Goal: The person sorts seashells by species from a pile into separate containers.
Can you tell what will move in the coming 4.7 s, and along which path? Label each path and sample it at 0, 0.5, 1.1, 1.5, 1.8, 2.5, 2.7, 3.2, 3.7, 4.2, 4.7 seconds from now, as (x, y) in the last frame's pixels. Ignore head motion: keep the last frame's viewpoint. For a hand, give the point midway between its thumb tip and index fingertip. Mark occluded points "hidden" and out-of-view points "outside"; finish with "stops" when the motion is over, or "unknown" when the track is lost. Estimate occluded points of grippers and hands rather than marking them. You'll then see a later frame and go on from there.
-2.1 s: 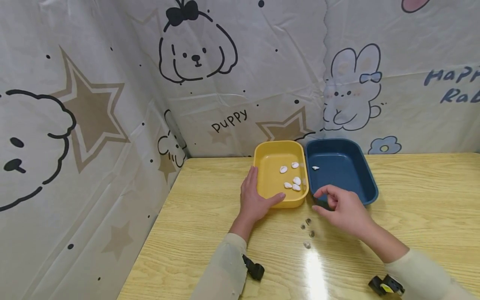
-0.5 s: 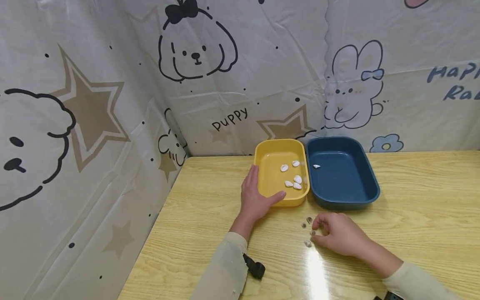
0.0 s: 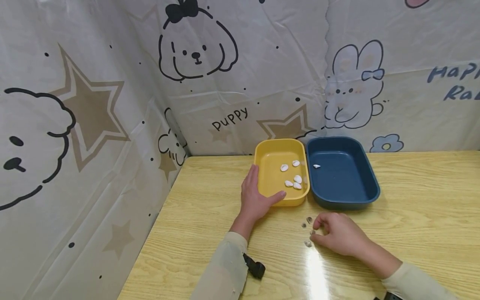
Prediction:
small brown-grey seashell: (313, 233) (312, 233) (312, 228) (315, 209) (319, 193) (321, 166) (319, 161) (316, 158) (317, 163) (315, 171) (315, 171)
right hand: (310, 231) (309, 231) (308, 226) (312, 209) (316, 194) (317, 168) (315, 163) stops

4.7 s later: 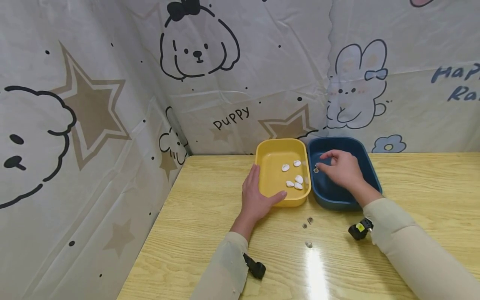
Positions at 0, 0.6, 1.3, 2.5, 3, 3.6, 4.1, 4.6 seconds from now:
right hand: (316, 161) (318, 180) (315, 201) (309, 218) (308, 218) (310, 220) stops

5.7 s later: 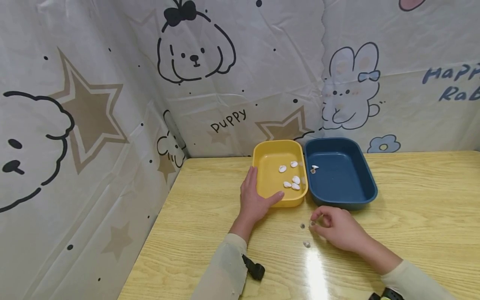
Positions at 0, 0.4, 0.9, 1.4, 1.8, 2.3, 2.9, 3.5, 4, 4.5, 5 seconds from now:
small grey and white seashell: (313, 223) (312, 219) (316, 195) (320, 172) (319, 162) (321, 159) (317, 171) stops
right hand: (309, 221) (309, 217) (313, 195) (316, 172) (317, 162) (319, 159) (319, 162) (319, 161) (317, 168) (315, 183) (311, 203)

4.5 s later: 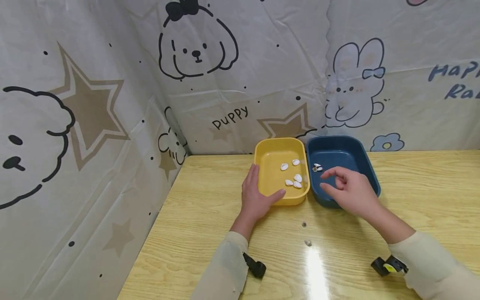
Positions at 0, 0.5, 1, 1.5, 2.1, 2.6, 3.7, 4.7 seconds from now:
right hand: (318, 182) (314, 202) (310, 223) (307, 236) (305, 240) stops

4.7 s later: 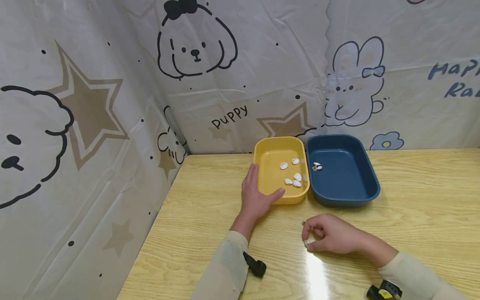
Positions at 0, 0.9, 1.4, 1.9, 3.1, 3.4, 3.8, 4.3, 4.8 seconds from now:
small pale spiral seashell: (307, 242) (307, 245) (306, 245) (306, 243) (310, 220) (314, 208) (319, 193) (325, 169) (325, 161)
right hand: (303, 241) (303, 244) (301, 242) (302, 241) (308, 221) (311, 209) (316, 194) (321, 169) (322, 160)

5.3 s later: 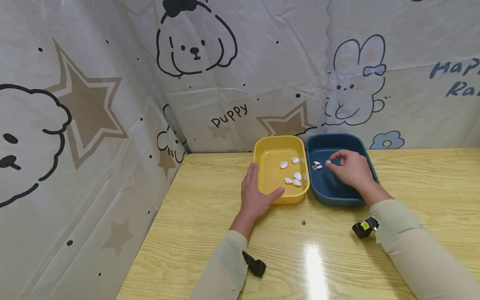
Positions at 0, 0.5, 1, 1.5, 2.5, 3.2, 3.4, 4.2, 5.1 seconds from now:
small pale spiral seashell: (328, 163) (328, 164) (327, 179) stops
right hand: (326, 161) (326, 163) (325, 160) (315, 172) (305, 209) (303, 217) stops

